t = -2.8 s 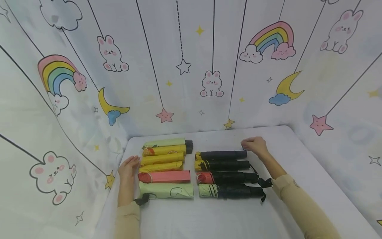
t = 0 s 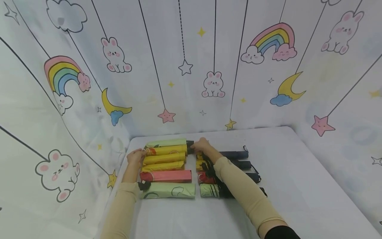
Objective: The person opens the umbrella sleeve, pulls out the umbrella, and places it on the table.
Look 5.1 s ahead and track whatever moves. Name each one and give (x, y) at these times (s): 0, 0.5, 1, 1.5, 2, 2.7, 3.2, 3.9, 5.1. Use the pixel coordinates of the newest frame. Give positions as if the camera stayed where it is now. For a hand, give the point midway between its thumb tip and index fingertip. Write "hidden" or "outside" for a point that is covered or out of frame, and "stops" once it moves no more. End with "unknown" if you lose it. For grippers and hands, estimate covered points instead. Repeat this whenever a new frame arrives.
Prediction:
dark folded umbrella with yellow tip: (190, 150) (189, 146) (187, 144) (186, 145) (186, 145) (186, 144) (187, 144) (189, 144) (191, 142)
right hand: (195, 147) (193, 144) (188, 143) (188, 143) (187, 143) (189, 143) (192, 142) (196, 140) (201, 138)

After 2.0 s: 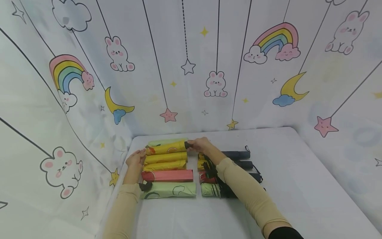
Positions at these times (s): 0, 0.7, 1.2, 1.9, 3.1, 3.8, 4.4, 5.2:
dark folded umbrella with yellow tip: (188, 144) (188, 144) (189, 143) (191, 143) (193, 142) (195, 141) (196, 141) (198, 141)
right hand: (189, 143) (191, 143) (194, 141) (198, 139) (203, 137) (207, 137) (209, 136) (211, 137)

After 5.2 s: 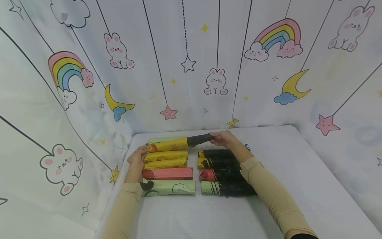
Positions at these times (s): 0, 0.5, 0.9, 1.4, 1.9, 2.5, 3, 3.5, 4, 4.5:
dark folded umbrella with yellow tip: (198, 139) (198, 139) (199, 140) (200, 140) (201, 140) (202, 140) (203, 140) (204, 140) stops
right hand: (211, 135) (213, 135) (215, 135) (218, 134) (220, 135) (223, 135) (224, 135) (225, 135) (228, 134) (230, 134)

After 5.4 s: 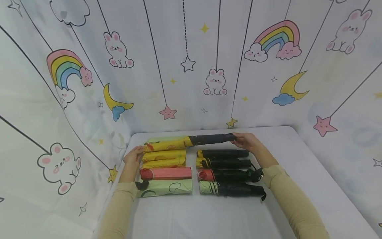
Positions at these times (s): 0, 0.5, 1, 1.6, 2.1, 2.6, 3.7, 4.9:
dark folded umbrella with yellow tip: (209, 139) (211, 139) (214, 139) (218, 142) (221, 143) (222, 144) (223, 144) (226, 144)
right hand: (234, 135) (237, 135) (239, 135) (243, 137) (246, 139) (246, 141) (248, 143) (221, 132)

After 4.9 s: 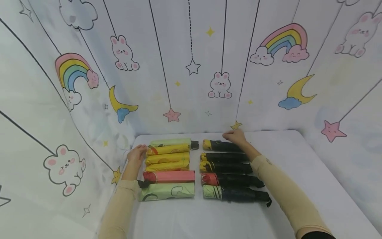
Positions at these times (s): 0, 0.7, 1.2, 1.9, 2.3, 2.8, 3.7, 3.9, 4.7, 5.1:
right hand: (226, 135) (207, 136) (200, 138) (197, 144) (197, 146) (197, 147) (196, 141) stops

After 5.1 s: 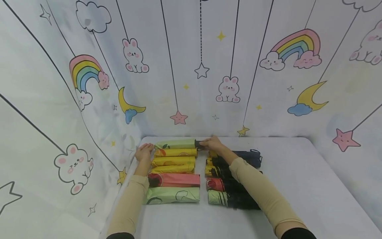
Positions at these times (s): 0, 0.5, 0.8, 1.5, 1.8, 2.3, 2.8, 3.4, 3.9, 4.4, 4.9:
black folded umbrella: (199, 144) (200, 143) (200, 143) (201, 141) (202, 141) (203, 140) (204, 140) (206, 140) (207, 139) (208, 140) (211, 139)
right hand: (202, 143) (204, 142) (205, 141) (209, 140) (211, 139) (213, 138) (216, 138) (220, 137) (220, 137) (223, 137) (230, 137)

